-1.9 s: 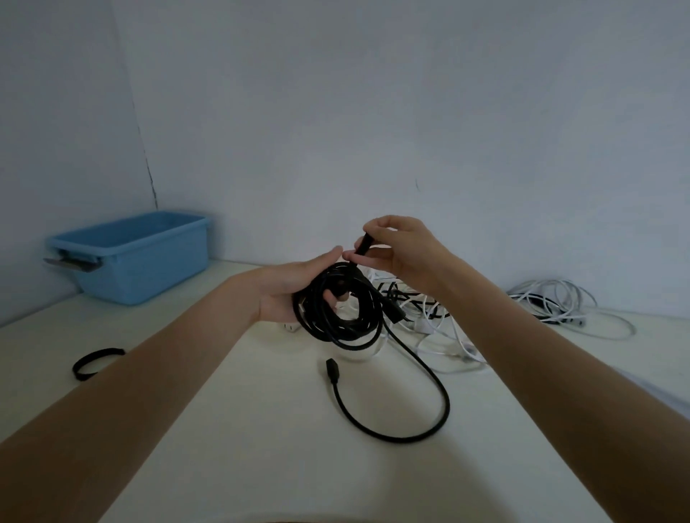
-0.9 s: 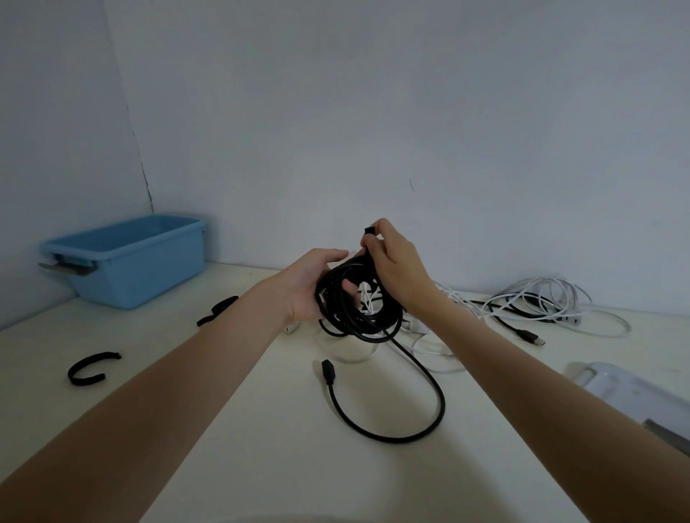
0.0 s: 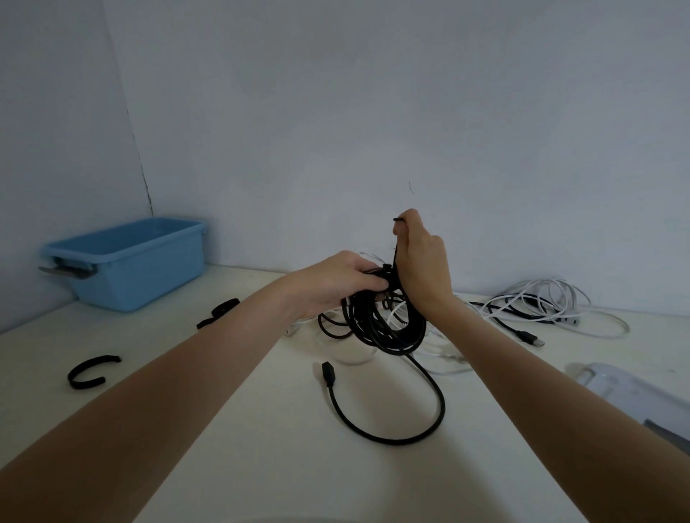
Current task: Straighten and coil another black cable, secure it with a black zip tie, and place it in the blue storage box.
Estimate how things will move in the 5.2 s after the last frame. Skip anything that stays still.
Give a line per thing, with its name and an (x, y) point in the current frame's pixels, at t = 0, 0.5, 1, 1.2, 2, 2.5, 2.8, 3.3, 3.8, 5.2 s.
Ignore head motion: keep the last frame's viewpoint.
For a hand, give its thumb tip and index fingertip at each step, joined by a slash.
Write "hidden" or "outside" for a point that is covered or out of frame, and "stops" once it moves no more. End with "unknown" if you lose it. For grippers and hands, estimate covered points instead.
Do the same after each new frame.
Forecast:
coiled black cable: (384, 311) (400, 307) (402, 311) (406, 312) (368, 282) (371, 293) (373, 290) (382, 275) (327, 219) (155, 234)
black cable tie strap: (396, 250) (405, 237) (397, 243) (394, 246) (381, 255) (374, 254) (380, 244) (390, 232) (355, 191) hidden
left hand: (384, 284)/(395, 288) (401, 279)/(404, 274) (401, 286)/(412, 272) (406, 283)/(416, 272) (369, 262)/(366, 261) (366, 272)/(370, 274) (379, 271)/(366, 263) (390, 241)/(376, 231) (330, 213)/(329, 213) (146, 216)/(153, 218)
right hand: (403, 221)/(397, 226) (403, 214)/(395, 225) (393, 255)/(390, 265) (405, 277)/(408, 280) (364, 276)/(369, 253) (366, 252)/(377, 255) (371, 245)/(387, 251) (381, 230)/(383, 251) (357, 183)/(350, 196) (175, 223)/(178, 227)

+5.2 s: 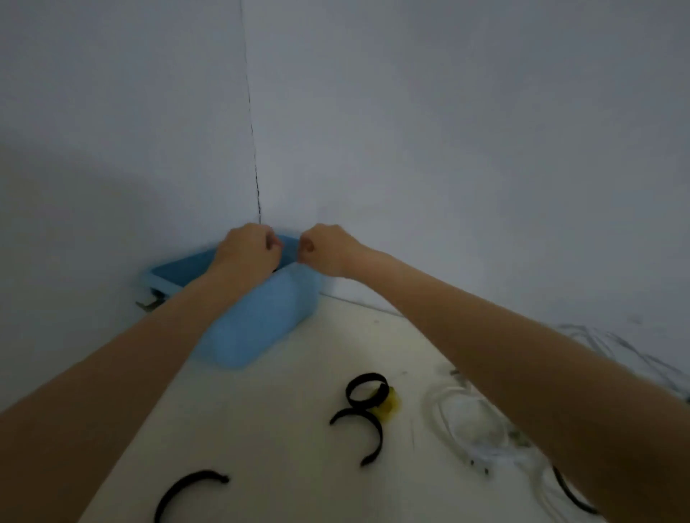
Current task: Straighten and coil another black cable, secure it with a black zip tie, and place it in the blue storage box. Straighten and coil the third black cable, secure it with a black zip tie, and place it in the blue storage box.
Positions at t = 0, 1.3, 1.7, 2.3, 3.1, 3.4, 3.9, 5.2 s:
coiled black cable: (277, 269) (258, 283) stops
long black cable: (571, 494) outside outside outside outside outside outside outside
right hand: (302, 253)/(303, 257) outside unknown

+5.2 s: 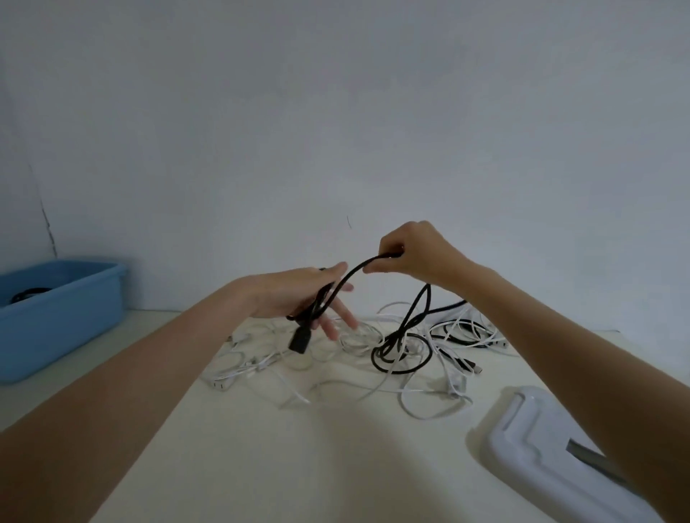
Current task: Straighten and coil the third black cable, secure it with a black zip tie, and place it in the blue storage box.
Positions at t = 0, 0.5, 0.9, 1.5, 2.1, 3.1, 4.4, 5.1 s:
long black cable: (372, 286) (374, 273) (376, 300) (328, 228) (332, 232) (251, 72) (315, 288) (312, 213)
left hand: (353, 262)/(359, 289) (379, 178)/(381, 165) (369, 286)/(358, 298) (302, 195)/(312, 215) (321, 184)/(335, 190) (174, 17)/(204, 32) (254, 239)/(258, 238) (324, 219)/(324, 238)
right hand: (362, 268)/(387, 272) (350, 288)/(369, 298) (367, 303)/(365, 310) (345, 291)/(359, 222) (349, 314)/(348, 295) (288, 88)/(306, 72) (372, 367)/(349, 366) (345, 209)/(351, 213)

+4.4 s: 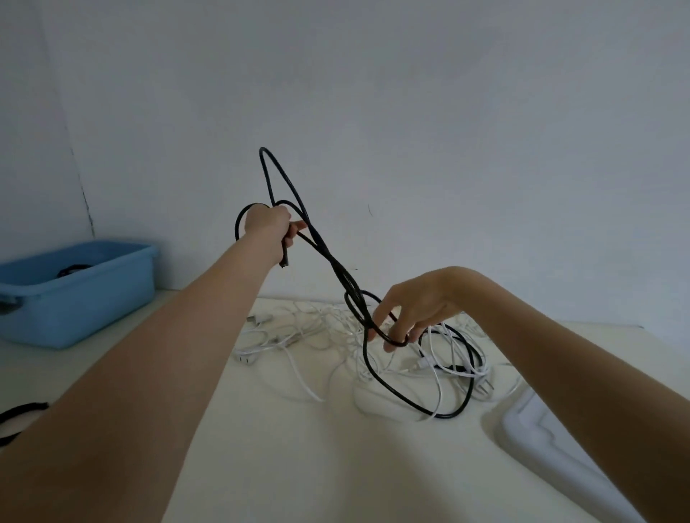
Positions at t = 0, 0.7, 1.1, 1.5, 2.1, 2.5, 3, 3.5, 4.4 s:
long black cable: (340, 270) (339, 197) (312, 207) (325, 247) (359, 304) (378, 310) (350, 224) (343, 266) (335, 230)
left hand: (282, 222)/(286, 221) (351, 203)/(350, 221) (337, 225)/(328, 232) (281, 271)/(274, 277) (350, 300)/(335, 309) (371, 302)/(356, 316) (316, 230)/(317, 239) (323, 256)/(322, 275) (321, 206)/(319, 212)
right hand: (393, 346)/(370, 345) (370, 194)/(376, 199) (348, 236)/(348, 237) (392, 99)/(400, 97) (376, 285)/(364, 291) (384, 282)/(373, 290) (422, 155)/(415, 153) (375, 262)/(384, 280) (355, 224)/(349, 229)

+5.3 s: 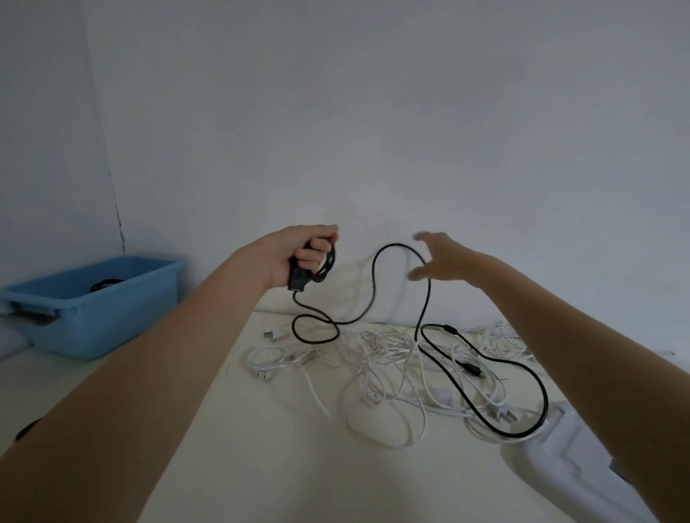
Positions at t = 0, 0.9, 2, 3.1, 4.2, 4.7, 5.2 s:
long black cable: (340, 302) (347, 227) (383, 247) (353, 272) (372, 249) (368, 237) (369, 276)
left hand: (336, 228)/(332, 240) (353, 155)/(353, 160) (431, 211)/(460, 202) (367, 264)/(345, 290) (384, 238)/(417, 225) (376, 198)/(405, 197) (397, 263)/(401, 270)
right hand: (406, 272)/(416, 240) (362, 261)/(366, 286) (385, 242)/(393, 258) (412, 218)/(450, 237) (392, 236)/(376, 250) (388, 231)/(370, 254) (383, 299)/(388, 297)

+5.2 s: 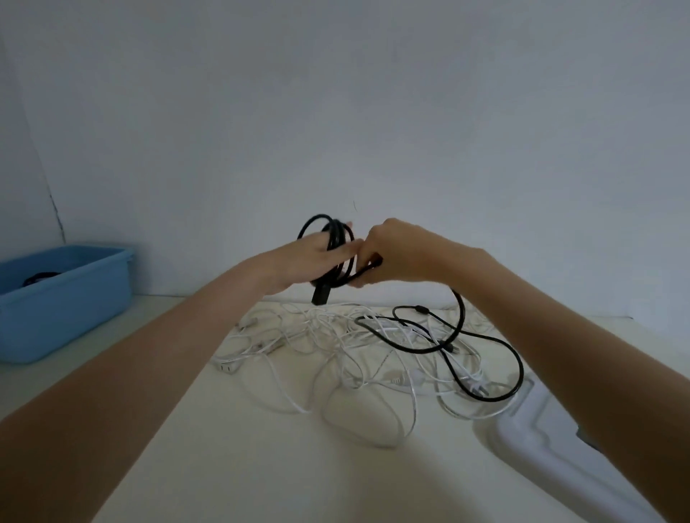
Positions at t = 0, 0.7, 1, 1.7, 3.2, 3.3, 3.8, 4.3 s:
long black cable: (335, 257) (349, 250) (337, 198) (359, 284) (332, 229) (337, 241) (369, 273) (313, 233)
left hand: (364, 242)/(370, 248) (380, 244)/(413, 234) (361, 160)/(360, 149) (376, 295)/(398, 300) (352, 198)/(356, 204) (361, 213)/(362, 227) (390, 270)/(416, 271) (350, 236)/(342, 210)
right hand: (350, 281)/(357, 278) (378, 204)/(404, 235) (349, 263)/(360, 285) (373, 253)/(353, 231) (346, 281)/(342, 288) (357, 288)/(364, 297) (371, 220)/(392, 234) (356, 285)/(371, 300)

